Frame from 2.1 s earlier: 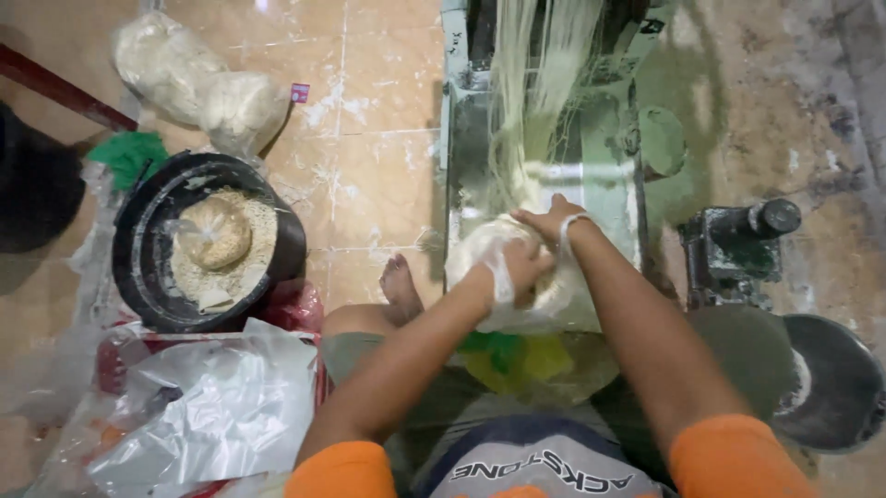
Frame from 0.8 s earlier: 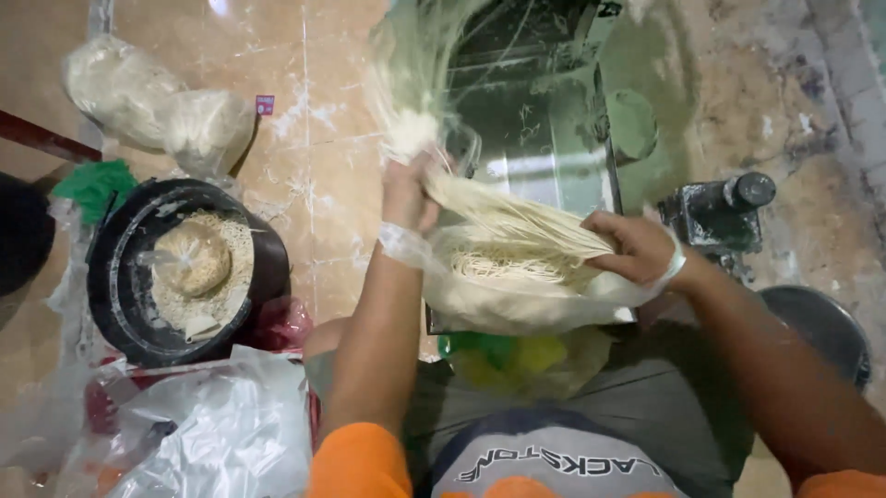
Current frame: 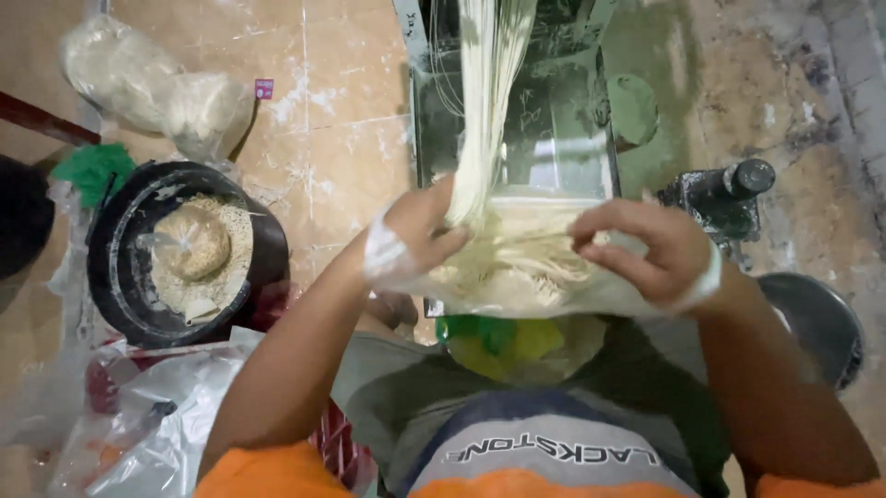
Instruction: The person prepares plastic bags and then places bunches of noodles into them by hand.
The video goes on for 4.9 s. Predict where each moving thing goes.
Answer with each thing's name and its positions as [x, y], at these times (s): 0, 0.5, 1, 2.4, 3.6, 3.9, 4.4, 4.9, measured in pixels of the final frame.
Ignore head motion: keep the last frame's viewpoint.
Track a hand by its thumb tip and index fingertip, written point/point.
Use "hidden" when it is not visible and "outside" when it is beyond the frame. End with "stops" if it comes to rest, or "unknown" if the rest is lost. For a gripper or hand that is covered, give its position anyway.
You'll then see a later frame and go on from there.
translucent white plastic bag: [523, 266] [522, 271] [513, 276] [516, 248] [519, 265] [519, 264] [519, 263] [514, 269]
bunch of long noodles: [473, 201] [483, 195] [503, 160] [502, 141] [462, 204] [479, 196] [479, 195] [479, 169]
left hand: [475, 243]/[464, 193] [502, 226]/[469, 208] [525, 188]/[520, 170] [471, 53]/[471, 62] [457, 226]/[443, 217] [472, 210]/[466, 203] [483, 216]/[469, 213] [500, 178]/[504, 181]
right hand: [575, 259]/[564, 244] [524, 239]/[523, 221] [551, 153]/[509, 183] [571, 241]/[583, 236] [564, 249]/[556, 237] [539, 227]/[537, 214] [502, 251]/[514, 226] [548, 197]/[524, 190]

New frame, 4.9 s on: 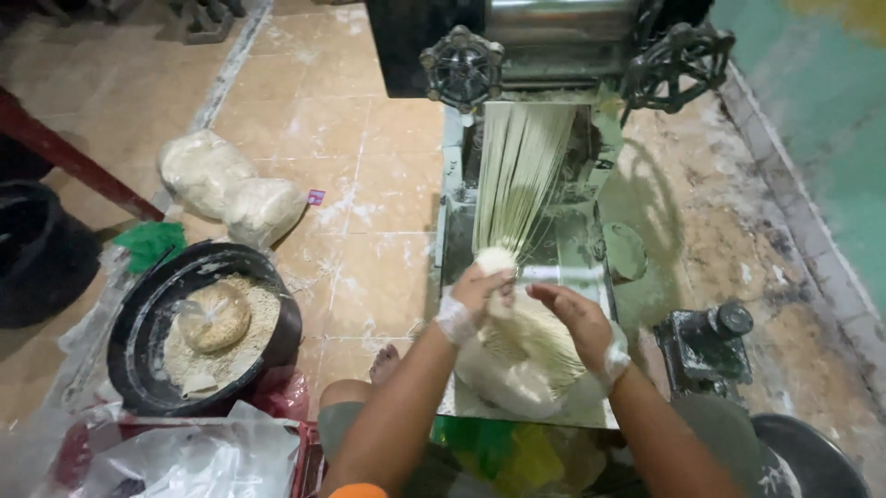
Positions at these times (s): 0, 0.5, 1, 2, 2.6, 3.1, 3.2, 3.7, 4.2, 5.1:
translucent white plastic bag: [523, 360] [505, 355] [519, 361] [532, 350] [542, 351] [538, 354] [537, 355] [528, 356] [559, 382] outside
bunch of long noodles: [498, 270] [555, 290] [507, 246] [495, 300] [499, 283] [495, 285] [498, 288] [515, 300] [565, 347] [734, 427]
left hand: [516, 279]/[518, 282] [472, 340]/[474, 321] [503, 220]/[528, 223] [485, 309]/[481, 298] [490, 318]/[483, 302] [477, 332]/[481, 325] [474, 341]/[478, 332] [449, 357]/[484, 331] [543, 305]/[553, 285] [604, 415]/[602, 413]
right hand: [556, 298]/[536, 291] [571, 262]/[568, 267] [510, 305]/[515, 304] [626, 400]/[581, 376] [456, 375]/[487, 330] [488, 341]/[481, 335] [486, 335]/[488, 328] [513, 361]/[522, 368] [598, 314]/[609, 336] outside

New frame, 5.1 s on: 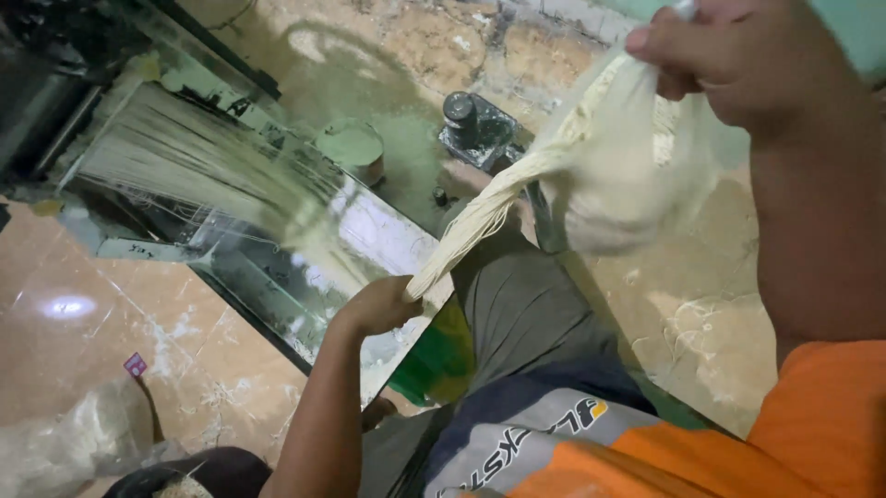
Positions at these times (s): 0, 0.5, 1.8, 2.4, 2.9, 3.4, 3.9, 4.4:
translucent white plastic bag: [623, 159] [587, 165] [591, 159] [600, 155] [591, 153] [602, 146] [590, 161] [596, 155]
bunch of long noodles: [464, 235] [480, 227] [526, 191] [535, 234] [533, 236] [542, 198] [545, 203] [534, 236]
left hand: [419, 306]/[423, 300] [474, 276]/[466, 275] [545, 209]/[530, 186] [521, 270]/[513, 240] [492, 296]/[481, 297] [529, 237]/[519, 223] [531, 233]/[526, 220] [533, 256]/[528, 243]
right hand: [632, 38]/[656, 78] [589, 119]/[635, 131] [574, 249]/[566, 251] [564, 219]/[546, 212] [629, 113]/[616, 92] [573, 214]/[577, 188] [577, 280]/[579, 277] [529, 259]/[505, 226]

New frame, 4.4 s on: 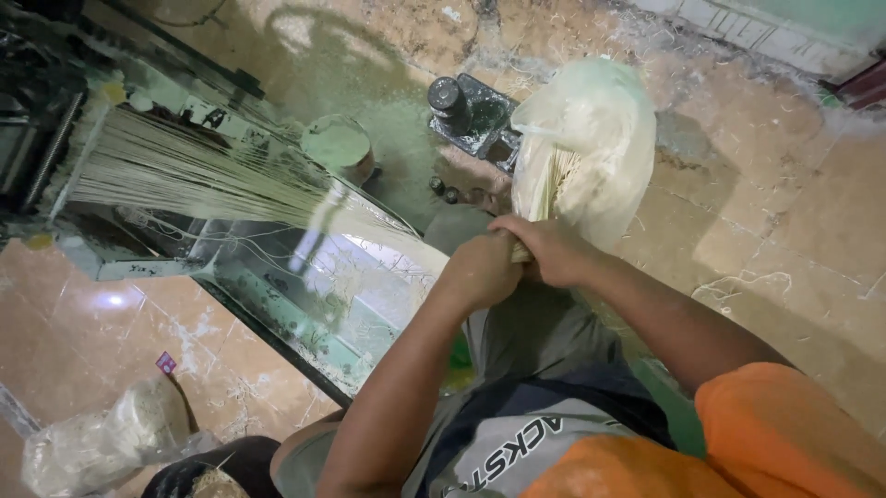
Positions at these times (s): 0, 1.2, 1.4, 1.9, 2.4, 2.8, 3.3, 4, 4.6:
translucent white plastic bag: [586, 149] [595, 144] [598, 136] [598, 136] [598, 136] [582, 150] [589, 150] [589, 150] [584, 137]
bunch of long noodles: [523, 238] [532, 213] [531, 209] [525, 215] [504, 228] [518, 191] [540, 191] [575, 182] [582, 142]
left hand: [519, 264]/[516, 247] [510, 257]/[510, 238] [516, 253]/[509, 226] [510, 250]/[503, 248] [470, 271]/[468, 250] [490, 213]/[484, 191] [473, 222]/[471, 210] [390, 187]/[389, 188] [563, 215]/[558, 197]
right hand: [521, 260]/[494, 228] [584, 133]/[588, 92] [562, 207]/[546, 157] [502, 258]/[480, 216] [535, 218]/[522, 200] [595, 169]/[592, 125] [483, 219]/[479, 193] [523, 202]/[528, 202] [589, 127]/[606, 106]

